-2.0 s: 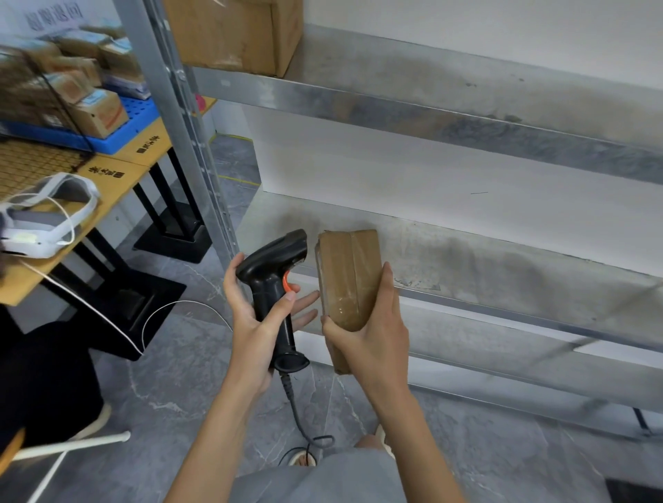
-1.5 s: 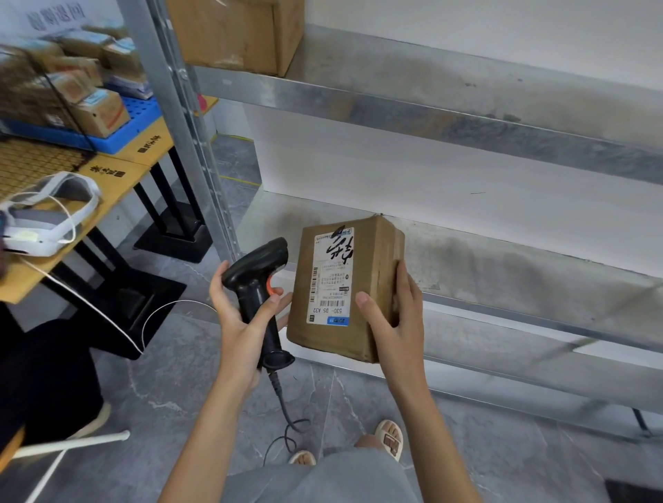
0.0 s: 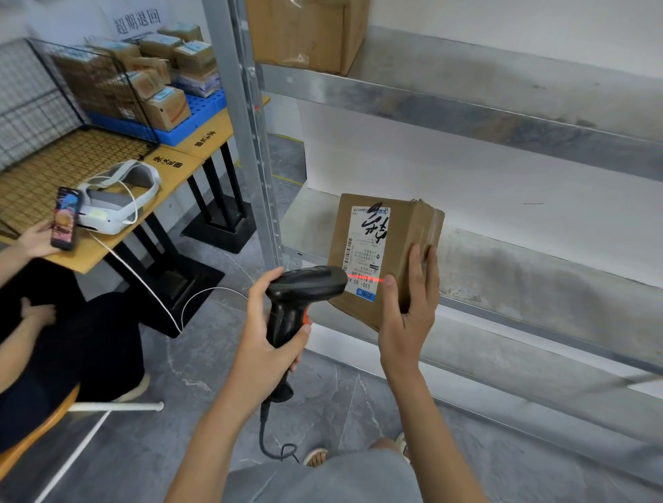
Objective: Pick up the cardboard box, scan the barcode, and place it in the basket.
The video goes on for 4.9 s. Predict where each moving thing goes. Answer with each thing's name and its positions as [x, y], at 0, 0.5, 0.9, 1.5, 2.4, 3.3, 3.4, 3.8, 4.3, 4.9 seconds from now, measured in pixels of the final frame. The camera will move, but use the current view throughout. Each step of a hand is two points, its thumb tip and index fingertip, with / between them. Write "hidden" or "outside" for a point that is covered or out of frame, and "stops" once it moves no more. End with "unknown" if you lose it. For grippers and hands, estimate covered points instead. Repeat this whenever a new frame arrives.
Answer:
black handheld barcode scanner: [293, 309] [289, 313] [313, 311] [477, 328] outside outside outside outside outside hidden
cardboard box with black scribble on its label: [384, 259] [378, 261] [402, 279] [573, 339] outside outside outside outside hidden hidden
left hand: [304, 326]/[285, 272] [301, 330]/[279, 275] [322, 332]/[309, 276] [475, 351]/[491, 292] outside outside outside outside unknown
right hand: [392, 277]/[420, 244] [388, 278]/[415, 246] [410, 294]/[438, 263] [602, 362]/[644, 344] outside outside outside unknown

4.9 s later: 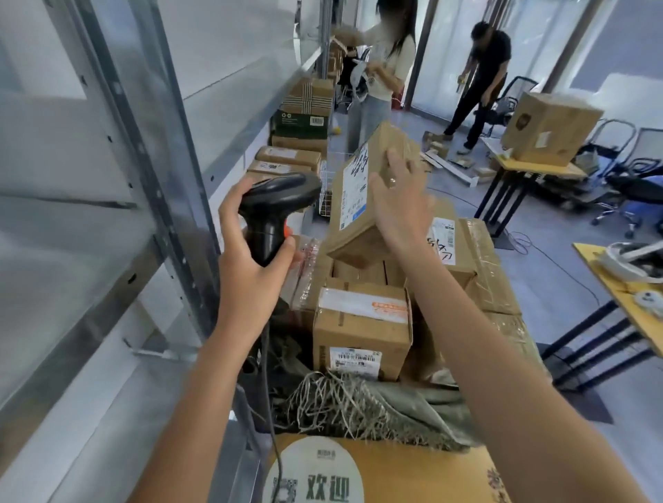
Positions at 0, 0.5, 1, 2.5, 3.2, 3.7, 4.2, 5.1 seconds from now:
black handheld barcode scanner: [269, 220] [281, 223] [282, 227] outside hidden hidden hidden hidden
cardboard box with black scribble on its label: [373, 195] [378, 224] [381, 226] [381, 226] hidden hidden hidden hidden
left hand: [289, 241]/[252, 180] [295, 241]/[268, 194] [295, 246]/[273, 199] outside unknown
right hand: [375, 172]/[389, 146] [359, 231]/[372, 204] [360, 225]/[380, 202] [262, 372]/[254, 305] unknown

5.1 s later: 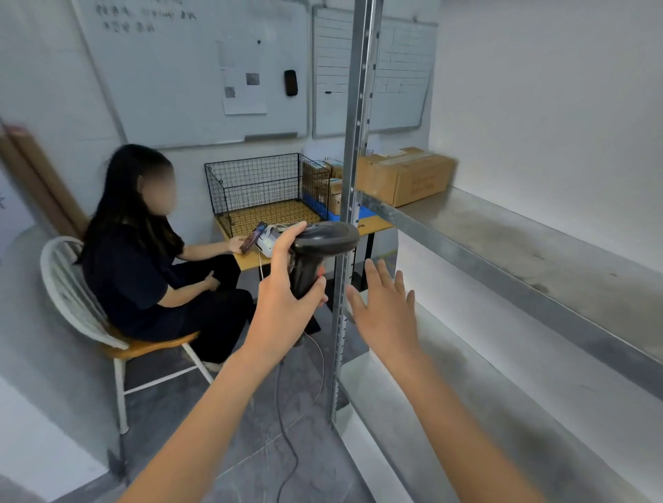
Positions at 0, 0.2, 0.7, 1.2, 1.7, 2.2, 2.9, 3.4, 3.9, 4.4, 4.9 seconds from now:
black handheld barcode scanner: [313, 258] [311, 214] [304, 168] [296, 167] [303, 175] [294, 186] [270, 238] [269, 260] [276, 266] [275, 264] [292, 267]
narrow cardboard box with white label and small red sticker: [405, 176] [405, 176] [405, 176] [405, 176] [425, 191] [418, 194] [334, 289] [335, 311] [336, 313] [337, 313] [348, 327]
left hand: [321, 276]/[304, 220] [322, 231]/[305, 179] [314, 186]/[298, 138] [311, 185]/[288, 139] [314, 194]/[297, 147] [303, 203]/[289, 160] [277, 258]/[268, 216] [264, 275]/[274, 241] [267, 279]/[285, 251] [267, 275]/[285, 249] [283, 285]/[296, 251]
right hand: [349, 284]/[370, 257] [351, 247]/[372, 226] [359, 150]/[390, 138] [353, 150]/[387, 173] [366, 168]/[401, 157] [352, 186]/[388, 164] [294, 277]/[328, 264] [306, 301]/[332, 282] [305, 300]/[336, 285] [312, 303]/[335, 283] [324, 316]/[350, 299]

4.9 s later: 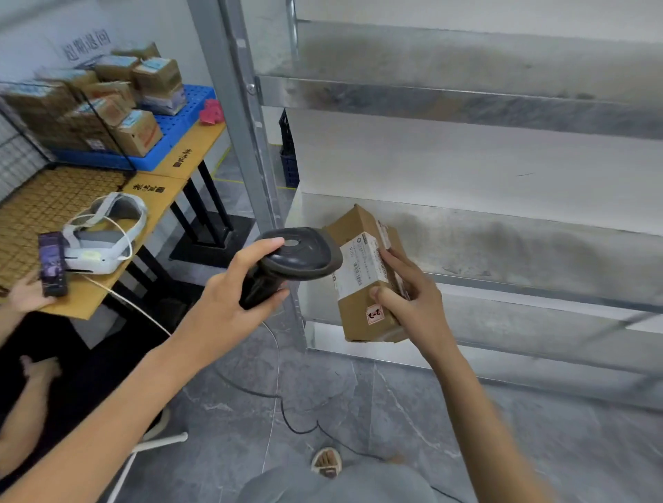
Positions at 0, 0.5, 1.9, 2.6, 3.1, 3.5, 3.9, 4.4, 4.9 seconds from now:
black handheld barcode scanner: [286, 265] [418, 284] outside outside outside outside outside outside outside
narrow cardboard box with white label and small red sticker: [367, 274] [517, 332] outside outside outside outside outside outside outside
left hand: [284, 298]/[283, 238] [412, 306]/[429, 265] outside outside outside outside outside outside outside
right hand: [374, 288]/[380, 244] [527, 347]/[548, 315] outside outside outside outside outside outside outside

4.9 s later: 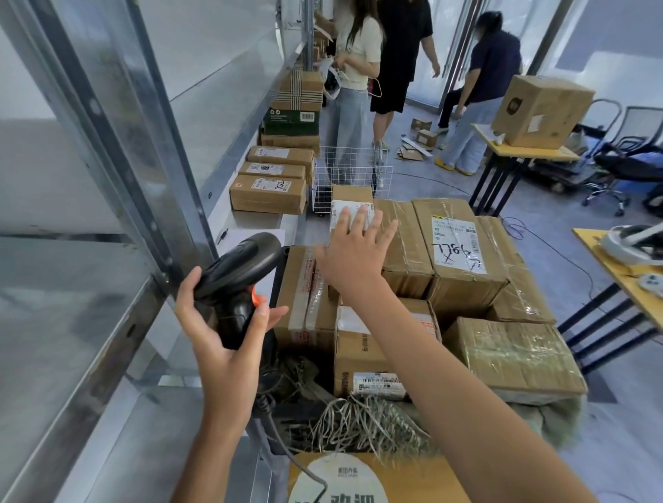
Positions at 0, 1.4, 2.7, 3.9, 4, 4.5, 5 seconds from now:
black handheld barcode scanner: [237, 294] [314, 420] hidden hidden hidden hidden hidden
left hand: [259, 308]/[203, 270] [333, 408]/[285, 395] unknown
right hand: [318, 238]/[350, 204] [339, 296]/[346, 238] unknown

